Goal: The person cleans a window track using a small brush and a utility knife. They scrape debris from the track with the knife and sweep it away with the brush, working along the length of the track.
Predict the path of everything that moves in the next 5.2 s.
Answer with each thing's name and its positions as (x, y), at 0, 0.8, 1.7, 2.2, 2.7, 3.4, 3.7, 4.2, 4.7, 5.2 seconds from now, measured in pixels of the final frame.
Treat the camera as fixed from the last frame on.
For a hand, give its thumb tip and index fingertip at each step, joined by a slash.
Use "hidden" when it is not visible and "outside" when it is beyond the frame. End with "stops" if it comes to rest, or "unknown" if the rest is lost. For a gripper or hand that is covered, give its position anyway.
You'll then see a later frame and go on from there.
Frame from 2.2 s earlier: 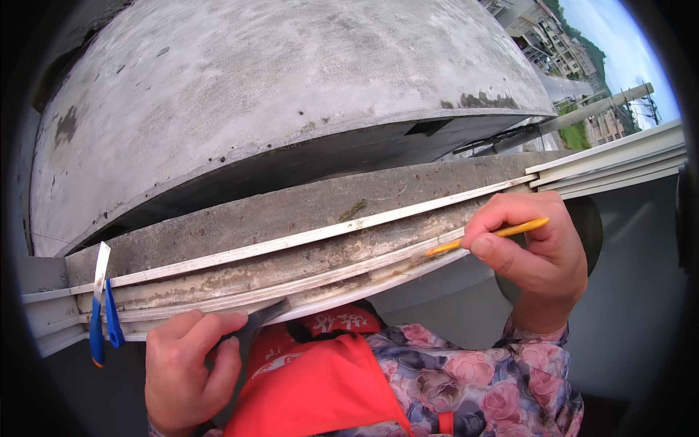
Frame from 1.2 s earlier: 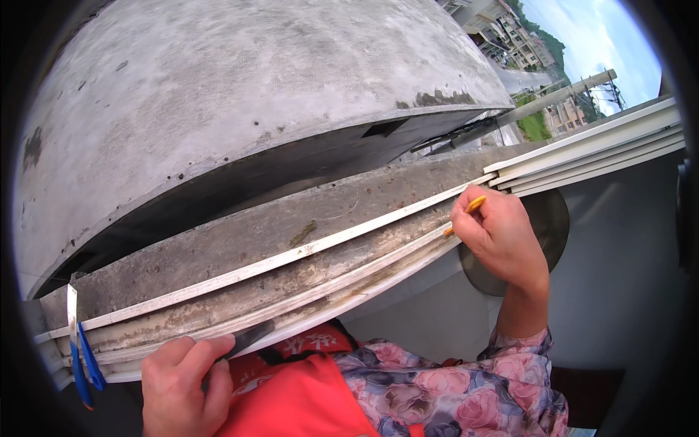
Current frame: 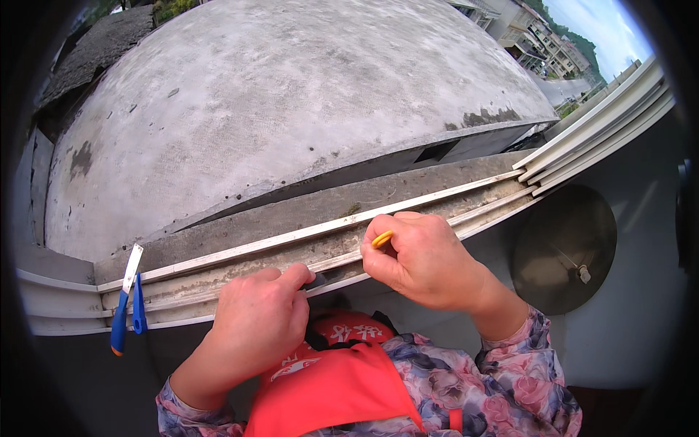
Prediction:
small yellow brush: (379, 241) (385, 263) (378, 247) (384, 257) (368, 275) (456, 234) (435, 228) (357, 214) (345, 212) (387, 212)
black utility knife scraper: (312, 282) (321, 279) (309, 281) (308, 286) (314, 282) (278, 199) (257, 267) (276, 264) (281, 260) (272, 264)
left hand: (294, 296)/(300, 283) (306, 289)/(310, 278) (293, 291)/(301, 276) (292, 300)/(297, 287) (297, 295)/(302, 281) (265, 210)/(266, 207) (244, 278)/(247, 265) (265, 268)/(270, 256) (267, 269)/(271, 257) (257, 274)/(259, 264)
right hand: (365, 256)/(377, 245) (372, 267)/(383, 264) (365, 247)/(373, 248) (370, 262)/(380, 259) (361, 271)/(370, 269) (461, 226)/(452, 227) (433, 223)/(431, 224) (352, 203)/(362, 209) (339, 203)/(351, 213) (377, 201)/(382, 210)

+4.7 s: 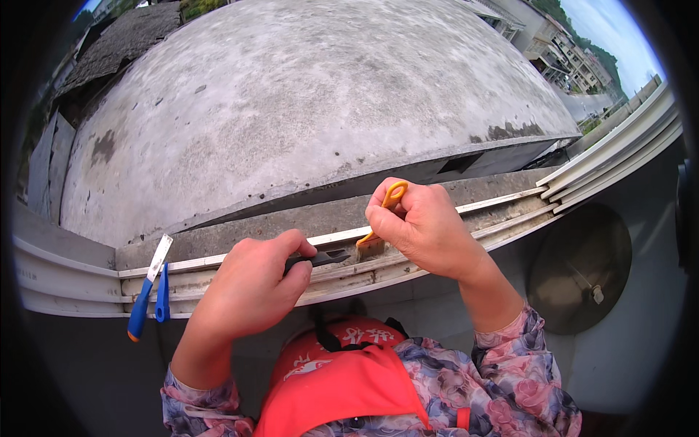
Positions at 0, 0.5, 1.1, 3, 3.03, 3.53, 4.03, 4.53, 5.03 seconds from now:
small yellow brush: (380, 219) (419, 221) (424, 238) (405, 266) (401, 265) (406, 271) (443, 262) (462, 252) (437, 254)
black utility knife scraper: (315, 260) (305, 263) (322, 256) (325, 257) (325, 257) (317, 262) (329, 249) (304, 207) (299, 264)
left hand: (301, 268)/(305, 257) (291, 272)/(293, 263) (307, 266)/(308, 254) (315, 269)/(316, 257) (315, 268)/(316, 256) (303, 273)/(307, 259) (313, 258)/(315, 246) (286, 205)/(288, 207) (286, 275)/(285, 261)
right hand: (375, 210)/(385, 220) (412, 211)/(415, 219) (415, 238)/(420, 235) (390, 274)/(393, 264) (386, 274)/(388, 265) (398, 277)/(400, 269) (440, 272)/(441, 262) (465, 258)/(464, 251) (430, 257)/(435, 253)

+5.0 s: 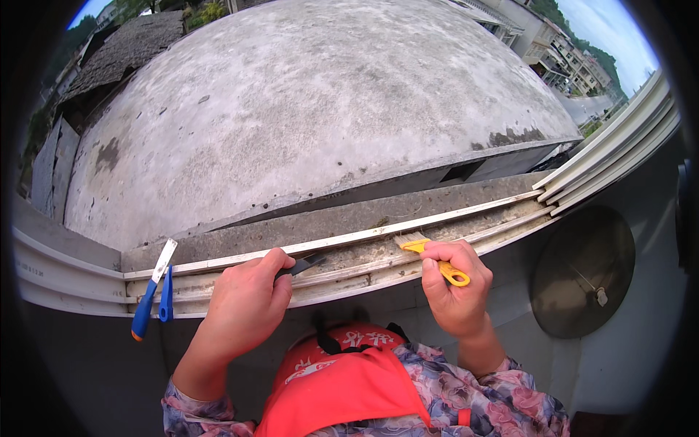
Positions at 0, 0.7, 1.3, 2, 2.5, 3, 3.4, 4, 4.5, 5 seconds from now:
small yellow brush: (431, 257) (404, 266) (421, 248) (516, 207) (504, 214) (490, 216) (471, 220) (539, 198) (507, 191) (471, 204)
black utility knife scraper: (298, 267) (307, 270) (295, 214) (292, 228) (292, 227) (296, 225) (299, 222) (302, 222) stops
left hand: (286, 277)/(285, 264) (292, 279)/(296, 266) (277, 219)/(277, 217) (277, 251)/(277, 236) (276, 250)/(276, 235) (279, 249)/(279, 233) (281, 248)/(281, 231) (285, 248)/(286, 230) stops
right hand: (425, 260)/(429, 256) (395, 269)/(399, 264) (419, 251)/(425, 241) (523, 195)/(520, 203) (507, 207)/(506, 212) (488, 208)/(487, 215) (474, 211)/(472, 218) (533, 186)/(532, 193) (500, 182)/(502, 190) (464, 195)/(465, 199)

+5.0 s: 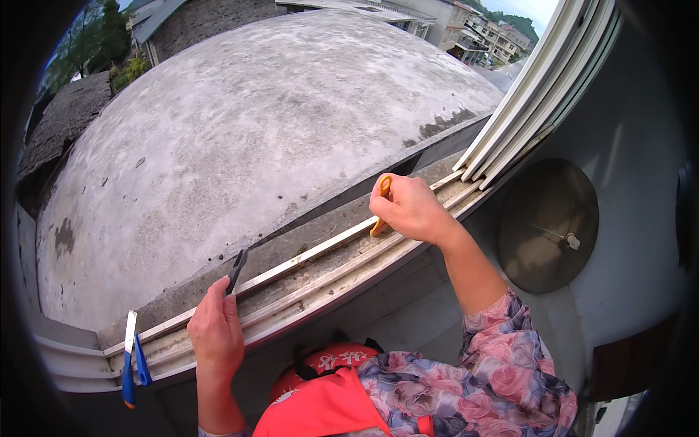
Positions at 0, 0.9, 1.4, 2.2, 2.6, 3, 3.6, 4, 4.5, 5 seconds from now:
small yellow brush: (381, 208) (457, 169) (451, 175) (474, 173) (514, 182) (480, 191) (509, 178) (505, 174) (493, 183) (493, 187)
right hand: (369, 202)/(375, 205) (451, 171)/(454, 168) (446, 166)/(450, 169) (470, 163)/(476, 163) (517, 173)/(521, 177) (486, 183)/(491, 184) (511, 172)/(517, 173) (517, 159)/(512, 169) (507, 165)/(499, 175) (517, 173)/(509, 179)

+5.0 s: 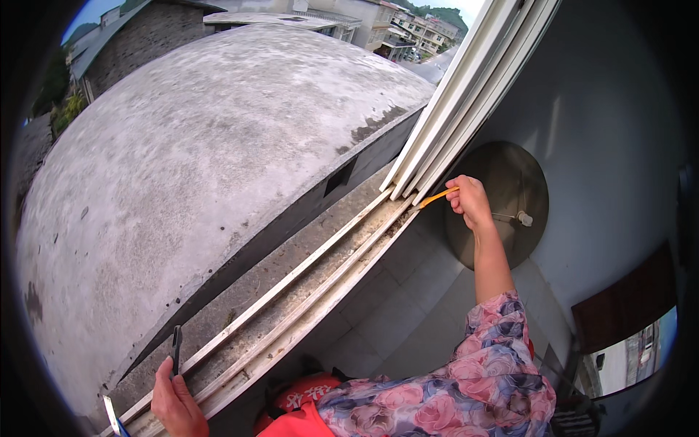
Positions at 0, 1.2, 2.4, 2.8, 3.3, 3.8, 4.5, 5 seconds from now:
small yellow brush: (437, 197) (468, 153) (467, 175) (458, 186) (449, 200) (438, 205) (423, 200) (411, 213)
left hand: (178, 374)/(170, 357) (166, 378)/(159, 364) (173, 376)/(165, 361) (168, 376)/(160, 361) stops
right hand: (462, 178)/(454, 184) (469, 146)/(463, 154) (476, 161)/(469, 168) (465, 174)/(458, 184) (455, 187)/(454, 198) (441, 193)/(442, 204) (417, 186)/(426, 193) (401, 202)/(412, 204)

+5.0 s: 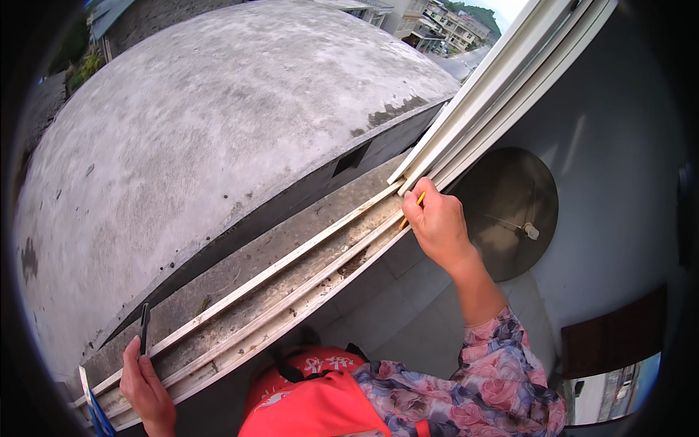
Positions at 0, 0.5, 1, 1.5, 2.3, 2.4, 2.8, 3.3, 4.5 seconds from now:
small yellow brush: (412, 212) (396, 233) (378, 254) (357, 262) (337, 280) (330, 286) (318, 301) (318, 304) (311, 309)
black utility knife scraper: (144, 329) (143, 329) (146, 331) (168, 400) (263, 331) (267, 329) (274, 322) stops
left hand: (139, 356)/(134, 339) (139, 356)/(136, 340) (142, 358)/(138, 343) (159, 412)/(157, 402) (248, 353)/(247, 341) (253, 348)/(251, 338) (265, 338)/(262, 328) (262, 341)/(259, 332) (257, 345)/(254, 334)
right hand: (403, 198)/(415, 202) (384, 223)/(402, 230) (360, 246)/(382, 252) (352, 243)/(374, 253) (325, 271)/(347, 273) (317, 278)/(339, 279) (310, 290)/(328, 290) (309, 295)/(332, 296) (296, 307)/(329, 307)

